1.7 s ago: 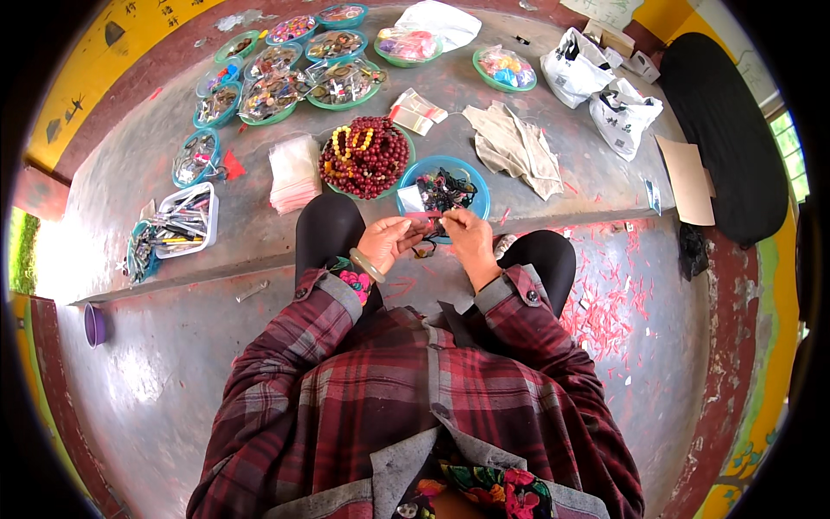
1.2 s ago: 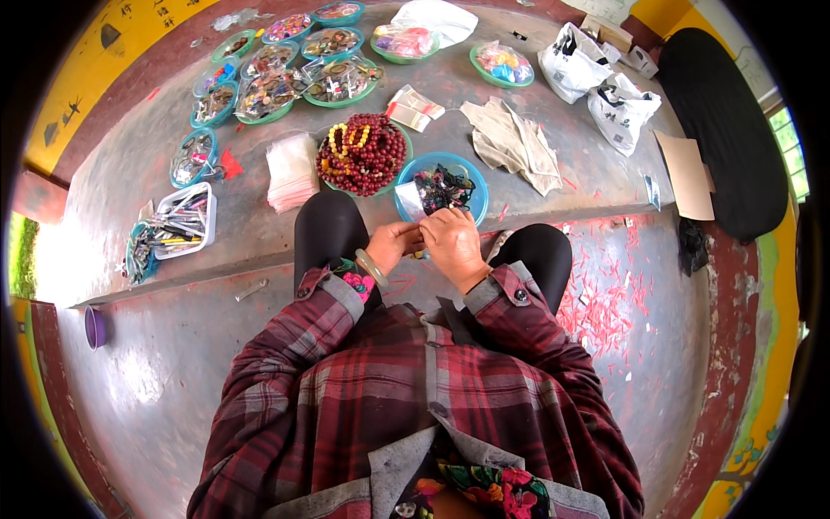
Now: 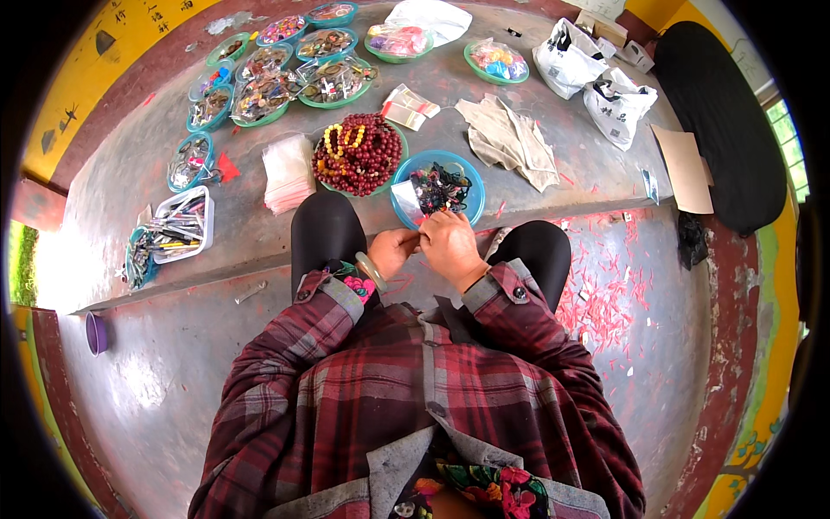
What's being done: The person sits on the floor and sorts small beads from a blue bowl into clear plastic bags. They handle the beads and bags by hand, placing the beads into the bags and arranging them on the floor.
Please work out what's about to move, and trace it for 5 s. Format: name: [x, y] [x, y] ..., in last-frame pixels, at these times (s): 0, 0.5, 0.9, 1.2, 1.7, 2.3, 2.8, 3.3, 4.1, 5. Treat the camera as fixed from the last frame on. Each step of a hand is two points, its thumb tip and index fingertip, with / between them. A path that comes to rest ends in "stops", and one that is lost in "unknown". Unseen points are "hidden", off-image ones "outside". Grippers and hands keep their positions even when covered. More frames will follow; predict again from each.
left hand: [415, 243]/[423, 235] [417, 243]/[424, 236] [417, 243]/[423, 237] [417, 242]/[423, 235] [415, 239]/[422, 233] [414, 238]/[422, 234] [402, 224]/[411, 223] stops
right hand: [425, 235]/[429, 235] [426, 235]/[429, 235] [426, 235]/[429, 236] [428, 231]/[430, 233] [424, 235]/[429, 233] [430, 228]/[432, 229] [491, 194]/[489, 193] [607, 276]/[607, 273] [569, 305]/[572, 295] [586, 325]/[584, 319]

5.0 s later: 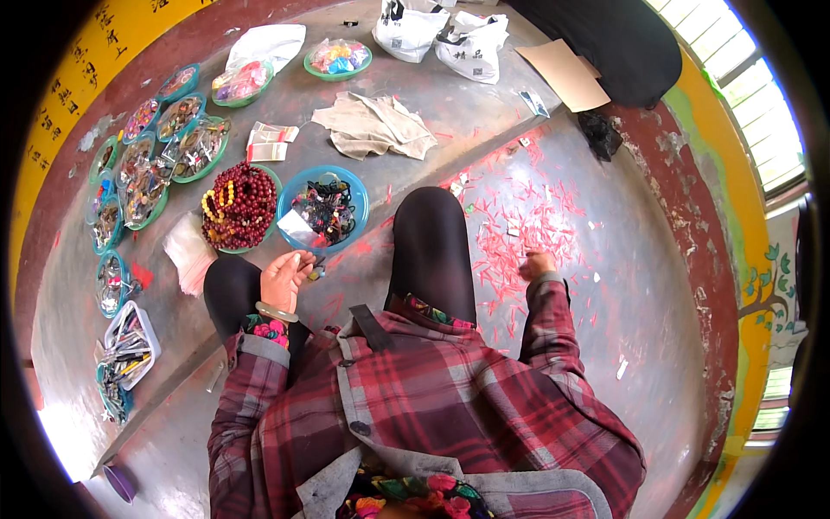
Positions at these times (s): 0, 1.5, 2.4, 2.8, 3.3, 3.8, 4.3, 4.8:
left hand: [294, 257]/[303, 253] [303, 256]/[310, 252] [295, 253]/[309, 253] [299, 254]/[308, 253] [306, 256]/[315, 256] [303, 256]/[311, 253] [319, 267]/[322, 265] [299, 255]/[310, 257]
right hand: [525, 258]/[521, 253] [319, 252]/[316, 249] [326, 247]/[317, 251] [321, 239]/[316, 235] [320, 253]/[323, 254] [321, 243]/[321, 248] [325, 269]/[335, 263] [326, 252]/[330, 254]

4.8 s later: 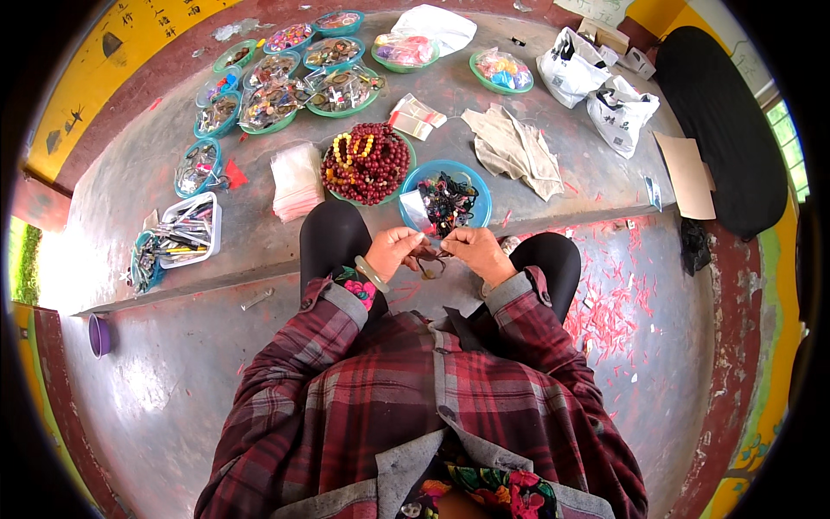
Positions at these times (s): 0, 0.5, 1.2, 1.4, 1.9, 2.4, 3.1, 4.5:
clear bag with beaded hair tie: [431, 259] [430, 256] [438, 242] [436, 236] [418, 240] [343, 109] hidden hidden
left hand: [418, 235]/[426, 241] [423, 238]/[429, 246] [426, 242]/[431, 245] [421, 236]/[425, 240] [410, 239]/[409, 239] [345, 111]/[344, 113] [415, 234]/[422, 237] [405, 251]/[411, 253]
right hand: [445, 244]/[446, 248] [446, 242]/[446, 246] [461, 228]/[455, 230] [464, 222]/[455, 226] [457, 228]/[447, 233] [452, 233]/[442, 237] [442, 245]/[437, 251] [427, 233]/[428, 236]

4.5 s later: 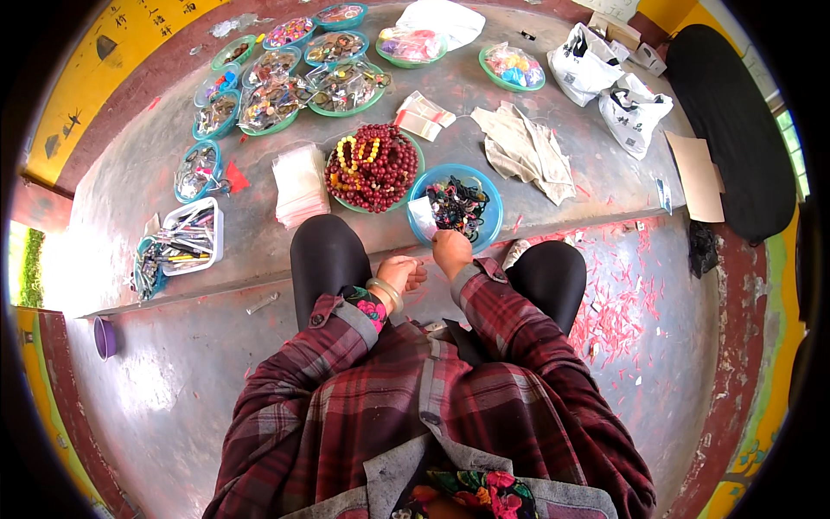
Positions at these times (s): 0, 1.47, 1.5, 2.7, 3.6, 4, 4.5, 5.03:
left hand: [414, 261]/[420, 262] [408, 241]/[411, 239] [407, 240]/[408, 237] [426, 251]/[434, 252] stops
right hand: [436, 240]/[437, 242] [458, 241]/[459, 240] [460, 243]/[461, 241] [449, 255]/[448, 254] stops

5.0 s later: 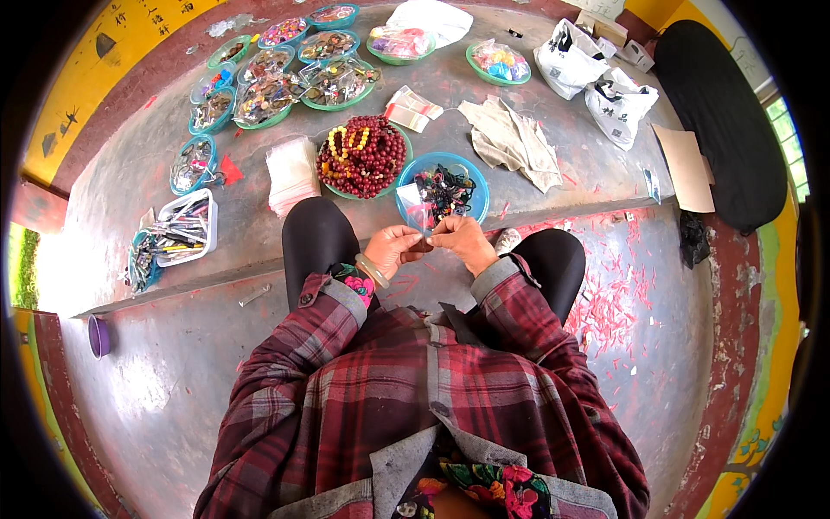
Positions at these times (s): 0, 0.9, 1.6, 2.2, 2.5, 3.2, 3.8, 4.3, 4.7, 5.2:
clear bag with red strip: [420, 223] [425, 232] [426, 235] [428, 233] [428, 233] [428, 235] [425, 237] [425, 236] [409, 251] [406, 251]
right hand: [432, 239]/[435, 237] [434, 242]/[433, 234] [437, 236]/[436, 242] [440, 226]/[436, 233] [441, 225]/[436, 234] [440, 225]/[432, 228] [432, 250]/[430, 245] [428, 246]/[424, 237] [422, 253]/[405, 229] [421, 257]/[402, 226]

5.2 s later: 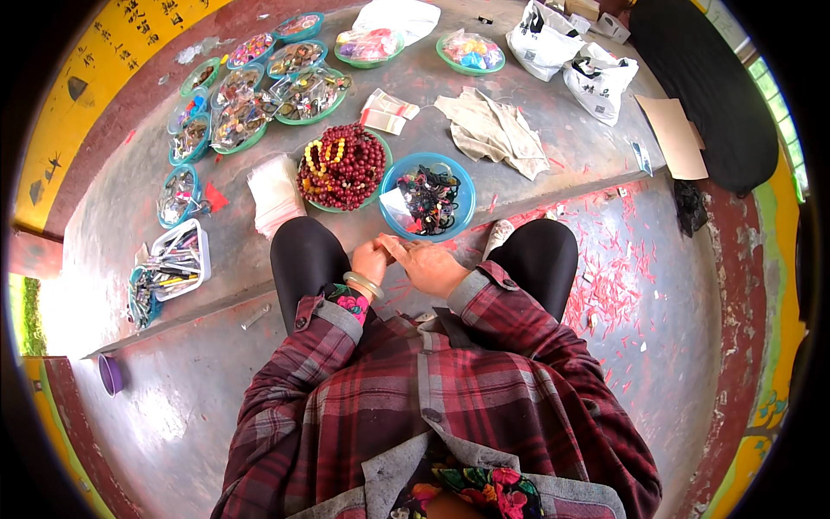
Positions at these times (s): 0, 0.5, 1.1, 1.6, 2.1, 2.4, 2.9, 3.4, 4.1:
black hair tie: hidden hidden [439, 207] [440, 204] [442, 197] [434, 197] [428, 203] [399, 244] [408, 247]
left hand: [387, 237]/[397, 240] [393, 249]/[397, 246] [394, 254]/[398, 250] stops
right hand: [411, 264]/[388, 236] [453, 198]/[451, 194] [430, 215]/[435, 209] [439, 191]/[437, 195] [442, 190]/[439, 186] [444, 192]/[436, 188] [440, 198]/[436, 195] [410, 235]/[407, 229] [421, 241]/[420, 242]

